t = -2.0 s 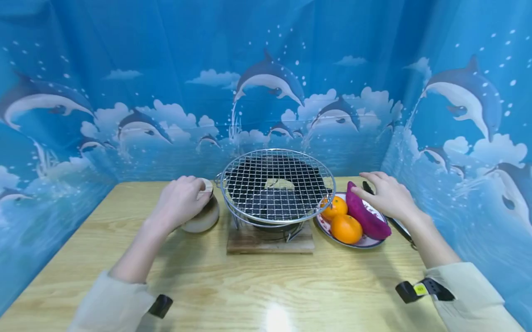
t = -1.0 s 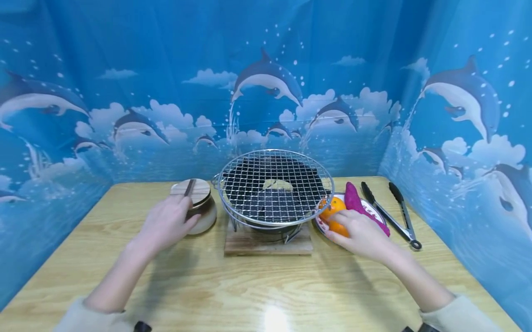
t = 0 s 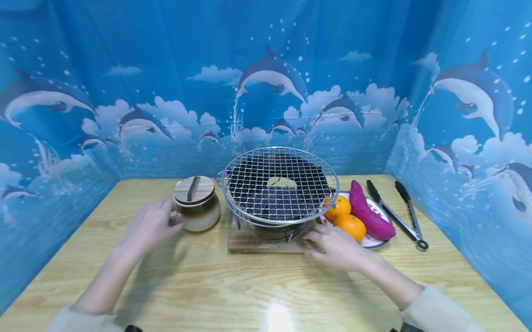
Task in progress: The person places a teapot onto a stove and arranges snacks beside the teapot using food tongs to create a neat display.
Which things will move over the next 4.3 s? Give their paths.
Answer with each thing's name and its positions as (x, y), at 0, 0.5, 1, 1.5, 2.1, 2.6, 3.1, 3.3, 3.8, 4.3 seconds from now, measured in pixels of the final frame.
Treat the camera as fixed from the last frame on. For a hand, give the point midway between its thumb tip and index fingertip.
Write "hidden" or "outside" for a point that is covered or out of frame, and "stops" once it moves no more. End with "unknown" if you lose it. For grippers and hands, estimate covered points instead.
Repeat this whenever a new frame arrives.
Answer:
left hand: (178, 220) (171, 228) (170, 230) (168, 228) (166, 230) stops

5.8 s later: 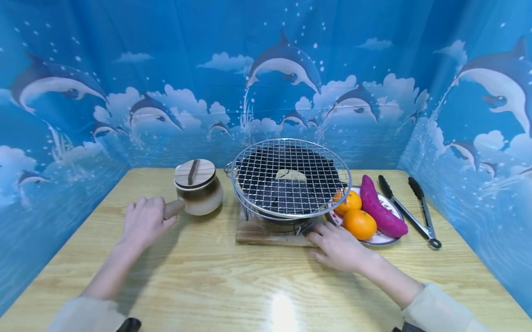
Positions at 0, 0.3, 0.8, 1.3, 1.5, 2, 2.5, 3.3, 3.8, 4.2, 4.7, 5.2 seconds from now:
ceramic teapot with wooden lid: (199, 187) (195, 183) (191, 170) (192, 157) (194, 151) (199, 144) (202, 135) (223, 122) (240, 124) (254, 131) (262, 136) (265, 138)
left hand: (166, 214) (163, 210) (157, 198) (157, 186) (158, 181) (161, 173) (164, 164) (181, 150) (199, 147) (214, 151) (222, 152) (224, 153)

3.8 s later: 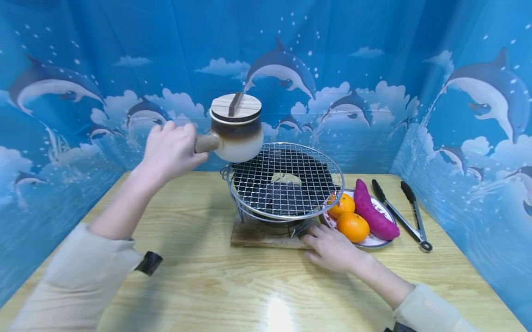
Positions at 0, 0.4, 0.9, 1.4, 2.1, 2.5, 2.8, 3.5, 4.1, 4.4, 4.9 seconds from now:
ceramic teapot with wooden lid: (236, 127) (250, 134) (258, 139) stops
left hand: (196, 149) (210, 153) (218, 155) (221, 155) (222, 156) (229, 156) (226, 160) (232, 176) (236, 208) (231, 219) (231, 234)

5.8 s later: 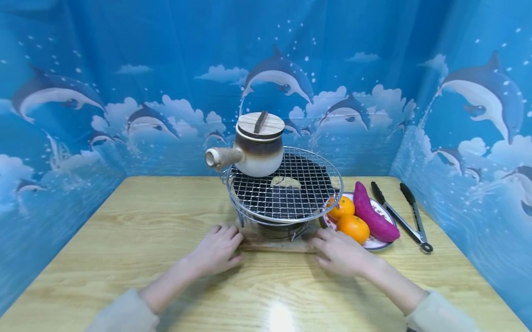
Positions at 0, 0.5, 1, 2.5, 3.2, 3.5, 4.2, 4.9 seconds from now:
right hand: (311, 252) (329, 242) (342, 234) (395, 206) (402, 203) (402, 204) (398, 206) (400, 208)

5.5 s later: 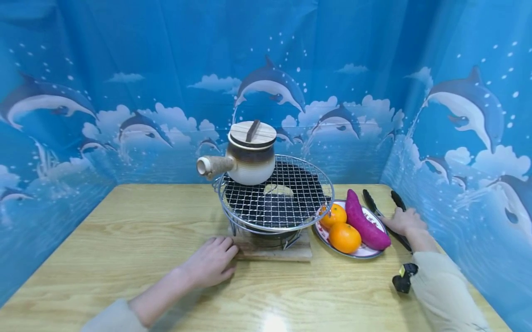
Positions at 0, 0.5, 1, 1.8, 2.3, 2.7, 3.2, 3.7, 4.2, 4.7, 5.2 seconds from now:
black-tipped metal tongs: (393, 225) (393, 223) (394, 223) (397, 221) (398, 219) (400, 215) (399, 214) (398, 214) (404, 216) (401, 225) (400, 230)
right hand: (388, 216) (392, 217) (391, 219) (396, 218) (398, 217) (401, 213) (398, 211) (395, 212) (398, 216) (395, 226) (395, 231)

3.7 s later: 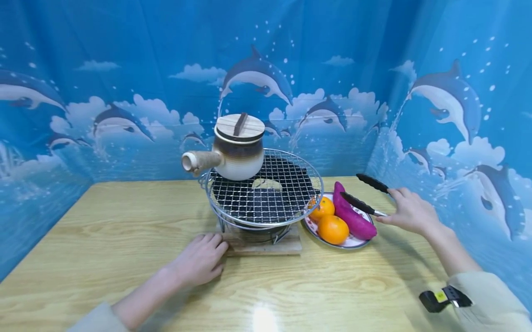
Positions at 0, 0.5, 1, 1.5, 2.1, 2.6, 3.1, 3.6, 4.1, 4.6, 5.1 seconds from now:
black-tipped metal tongs: (385, 206) (391, 208) (388, 216) (387, 221) (382, 228) (378, 233) (375, 238) stops
right hand: (381, 204) (384, 208) (381, 217) (382, 222) (375, 230) (372, 235) (369, 242) stops

